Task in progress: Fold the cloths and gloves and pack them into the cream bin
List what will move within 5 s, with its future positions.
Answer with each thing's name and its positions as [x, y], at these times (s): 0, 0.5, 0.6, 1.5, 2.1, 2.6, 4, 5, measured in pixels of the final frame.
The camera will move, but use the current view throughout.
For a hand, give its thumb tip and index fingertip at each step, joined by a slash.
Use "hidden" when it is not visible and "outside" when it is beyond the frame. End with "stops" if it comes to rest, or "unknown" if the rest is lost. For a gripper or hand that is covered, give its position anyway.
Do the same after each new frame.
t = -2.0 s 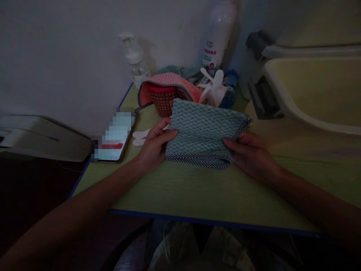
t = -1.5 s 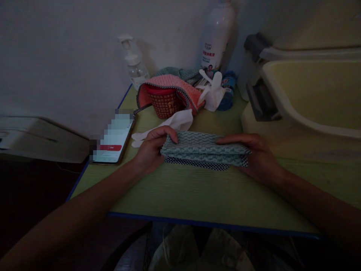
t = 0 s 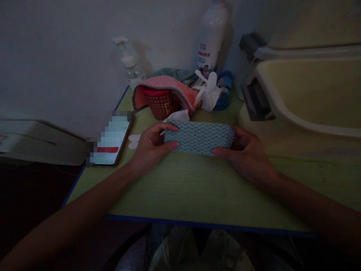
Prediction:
teal patterned cloth with checkered trim: [199, 139] [193, 149] [193, 150] [198, 151] stops
left hand: [182, 145]/[175, 130] [176, 152]/[178, 143] [175, 153]/[180, 146] [189, 159]/[194, 155] [189, 159]/[190, 159] [187, 158]/[187, 163] [190, 161]/[191, 160] [183, 152]/[190, 155]
right hand: [211, 148]/[216, 130] [206, 162]/[202, 147] [206, 164]/[202, 149] [213, 159]/[207, 165] [208, 167]/[208, 166] [213, 151]/[209, 144] [212, 162]/[207, 161] [208, 158]/[206, 156]

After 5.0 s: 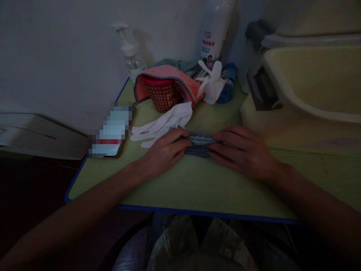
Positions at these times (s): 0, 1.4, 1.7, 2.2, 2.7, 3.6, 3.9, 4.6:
left hand: [186, 144]/[192, 147] [188, 146]/[193, 144] [185, 145]/[190, 148] [168, 139]/[178, 149] [169, 146]/[173, 153] [185, 143]/[190, 137] [182, 149]/[199, 133] [196, 168]/[197, 134]
right hand: [211, 150]/[209, 147] [213, 146]/[208, 140] [216, 146]/[213, 149] [217, 146]/[212, 149] [215, 153]/[215, 156] [205, 149]/[206, 154] [207, 151]/[195, 132] [195, 168]/[195, 137]

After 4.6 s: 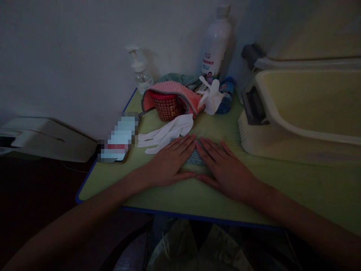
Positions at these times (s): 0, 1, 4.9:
teal patterned cloth with checkered trim: [195, 155] [198, 169] [297, 143]
left hand: [195, 174]/[197, 143] [188, 180]/[198, 160] unknown
right hand: [194, 175]/[195, 146] [217, 174]/[202, 164] [304, 124]/[305, 133]

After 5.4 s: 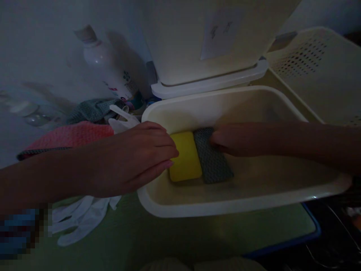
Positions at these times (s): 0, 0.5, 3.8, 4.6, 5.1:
teal patterned cloth with checkered trim: [213, 157] [189, 152] stops
white glove: [86, 212] [86, 212] [123, 165] [105, 186] [97, 198]
left hand: [175, 157]/[170, 170] [174, 158]/[172, 171] [122, 183]/[128, 175] [93, 175]/[99, 176] unknown
right hand: [218, 146]/[220, 153] [235, 160]/[230, 165] [126, 169]/[113, 155] [110, 181]/[112, 171] [105, 209]/[106, 196]

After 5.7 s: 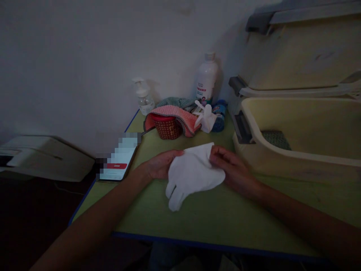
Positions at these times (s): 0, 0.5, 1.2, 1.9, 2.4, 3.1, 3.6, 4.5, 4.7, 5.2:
white glove: [192, 172] [199, 173] [192, 171] [193, 173] [191, 166] [190, 167] [191, 168] [183, 164] [178, 164] [190, 168]
left hand: [187, 152]/[190, 161] [186, 147]/[193, 146] [175, 150]/[181, 142] unknown
right hand: [208, 155]/[212, 158] [207, 160]/[201, 145] [209, 162]/[204, 156] [214, 169]/[206, 169] [215, 179]/[204, 183] [211, 185]/[196, 188] [214, 190]/[204, 199] [211, 168]/[201, 169] [211, 168]/[199, 165] [192, 178]/[196, 154]

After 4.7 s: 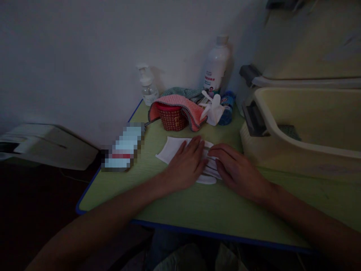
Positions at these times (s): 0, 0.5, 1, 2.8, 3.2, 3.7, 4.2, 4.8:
white glove: [183, 156] [195, 160] [195, 160] [188, 158] stops
white glove: [214, 109] [214, 109] [214, 109] [217, 106] [219, 46] [213, 112] [206, 132] [197, 154]
left hand: [206, 159]/[203, 142] [196, 153]/[196, 138] [189, 152]/[187, 136] [210, 109]/[210, 105] [201, 50]/[201, 56] [204, 107]/[204, 110] unknown
right hand: [217, 160]/[205, 157] [196, 170]/[200, 146] [196, 172]/[204, 146] [198, 171]/[202, 145] [199, 170]/[202, 145] [200, 174]/[201, 147] [202, 181]/[200, 151] [209, 164]/[205, 145]

